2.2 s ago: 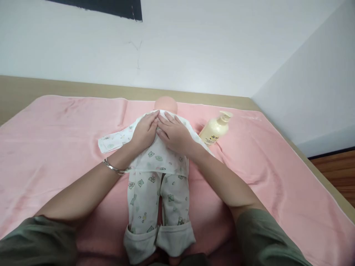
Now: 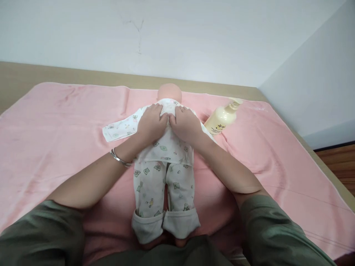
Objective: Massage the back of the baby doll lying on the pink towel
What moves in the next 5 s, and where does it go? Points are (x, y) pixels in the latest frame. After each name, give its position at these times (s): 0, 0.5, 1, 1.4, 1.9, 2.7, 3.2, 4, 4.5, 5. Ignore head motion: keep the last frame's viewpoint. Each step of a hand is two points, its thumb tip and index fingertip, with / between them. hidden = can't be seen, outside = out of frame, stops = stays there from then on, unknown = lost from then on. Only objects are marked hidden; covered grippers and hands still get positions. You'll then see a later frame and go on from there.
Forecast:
left hand: (165, 113)/(167, 114) (165, 114)/(165, 112) (165, 115)/(167, 114) (163, 113)/(164, 119) (162, 112)/(161, 106) (166, 118)/(164, 109) (166, 117)/(165, 111) (166, 119)/(169, 110) (165, 117)/(168, 112) (163, 114)/(165, 109)
right hand: (170, 113)/(173, 113) (170, 114)/(174, 113) (170, 113)/(174, 109) (170, 113)/(175, 108) (169, 115)/(172, 112) (169, 115)/(172, 105) (173, 112)/(175, 111) (173, 110)/(176, 108) (171, 112)/(176, 105) (171, 113)/(175, 112)

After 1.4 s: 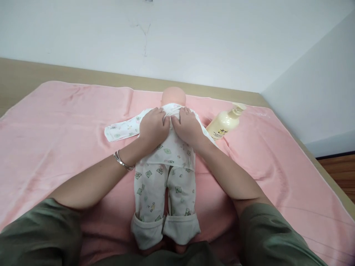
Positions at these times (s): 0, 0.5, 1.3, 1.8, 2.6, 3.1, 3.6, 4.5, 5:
left hand: (166, 116)/(167, 121) (165, 115)/(164, 108) (169, 121)/(167, 112) (169, 120)/(168, 113) (168, 121)/(172, 113) (168, 119)/(171, 114) (166, 116)/(168, 112) (163, 115)/(164, 108) (161, 115)/(166, 110)
right hand: (173, 115)/(177, 110) (172, 118)/(175, 115) (172, 118)/(176, 107) (176, 115)/(177, 113) (176, 113)/(179, 111) (174, 115)/(179, 108) (174, 115)/(178, 114) (176, 117)/(174, 100) (174, 119)/(171, 104)

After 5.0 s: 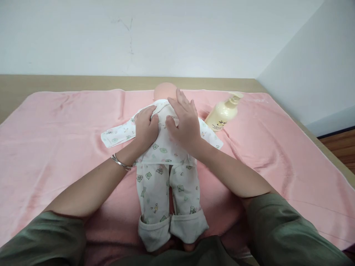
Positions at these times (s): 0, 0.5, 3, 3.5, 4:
left hand: (155, 115)/(160, 109) (155, 115)/(161, 111) (153, 115)/(159, 107) (154, 115)/(157, 107) (162, 110)/(161, 102)

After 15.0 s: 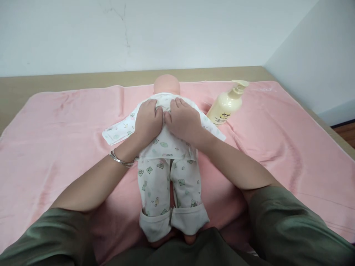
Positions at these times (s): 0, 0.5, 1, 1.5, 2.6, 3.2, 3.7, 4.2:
left hand: (158, 108)/(162, 107) (159, 106)/(160, 113) (159, 106)/(163, 108) (163, 108)/(163, 112) (165, 111)/(169, 105) (167, 111)/(171, 116) (162, 110)/(167, 115) (160, 108)/(162, 114)
right hand: (166, 111)/(172, 100) (168, 111)/(174, 114) (170, 115)/(175, 120) (170, 106)/(176, 110) (169, 108)/(172, 101) (173, 107)/(174, 112) (170, 108)/(173, 109) (169, 113)/(171, 116)

